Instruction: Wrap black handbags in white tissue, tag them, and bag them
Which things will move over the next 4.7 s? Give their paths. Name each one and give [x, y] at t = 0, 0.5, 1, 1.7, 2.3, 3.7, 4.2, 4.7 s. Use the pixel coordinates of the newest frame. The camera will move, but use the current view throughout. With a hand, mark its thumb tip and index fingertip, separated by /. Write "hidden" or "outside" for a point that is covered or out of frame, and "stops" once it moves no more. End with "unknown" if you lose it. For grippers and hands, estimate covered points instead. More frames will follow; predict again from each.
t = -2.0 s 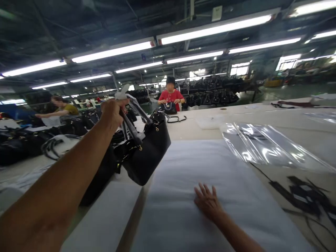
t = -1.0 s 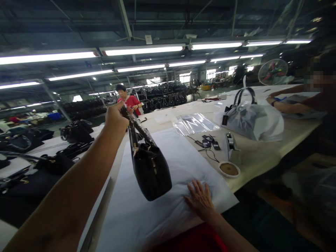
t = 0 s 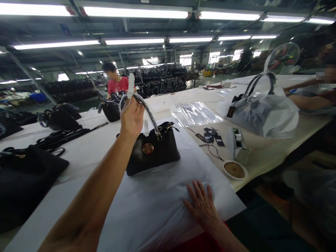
black handbag with gold emblem: [153, 151] [147, 148] [147, 148] [147, 148] [149, 146] hidden hidden [160, 154]
white tissue sheet: [165, 178] [165, 178] [165, 178] [147, 156] [148, 148] hidden hidden [157, 152]
left hand: [134, 96]/[135, 98] [166, 183]/[165, 165] [160, 249]/[168, 216] [129, 149]/[132, 153] [131, 136]/[130, 141] unknown
right hand: [185, 201]/[187, 185] [198, 235]/[190, 201] [199, 217]/[190, 212] [149, 125]/[150, 113] [134, 104]/[140, 110] unknown

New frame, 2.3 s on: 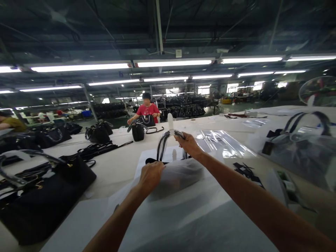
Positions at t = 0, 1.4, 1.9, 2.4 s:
black handbag with gold emblem: [172, 175] hidden hidden [183, 186]
white tissue sheet: [174, 178] hidden hidden [183, 186]

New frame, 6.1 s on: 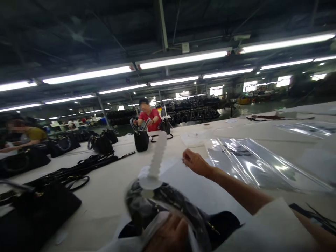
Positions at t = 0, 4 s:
black handbag with gold emblem: [181, 235] outside
white tissue sheet: [202, 203] outside
left hand: [188, 250]/[188, 235] outside

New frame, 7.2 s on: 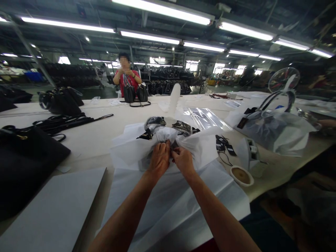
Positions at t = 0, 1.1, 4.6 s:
black handbag with gold emblem: [169, 144] [169, 142] [174, 156]
left hand: [167, 152]/[170, 141] [169, 143]/[167, 136] [202, 197]/[198, 190]
right hand: [171, 151]/[171, 151] [174, 158]/[173, 148] [225, 171]/[223, 175]

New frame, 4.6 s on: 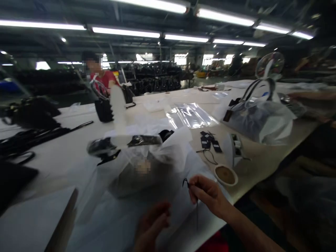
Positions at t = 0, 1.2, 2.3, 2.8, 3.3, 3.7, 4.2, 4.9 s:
black hang tag with cord: [197, 209] [166, 249] [163, 251] [163, 247] outside outside [134, 220] [138, 196]
left hand: [167, 222]/[168, 209] [153, 231]/[155, 222] [144, 226]/[146, 223] [143, 226]/[142, 225] [127, 211]/[127, 214] [116, 207]/[115, 201] [123, 179]/[121, 168] [108, 159]/[116, 159]
right hand: [191, 186]/[191, 190] [165, 239]/[166, 246] [161, 242]/[164, 248] [158, 241]/[163, 248] [138, 225]/[139, 225] [132, 208]/[132, 207] [120, 174]/[126, 172] [113, 161]/[114, 162]

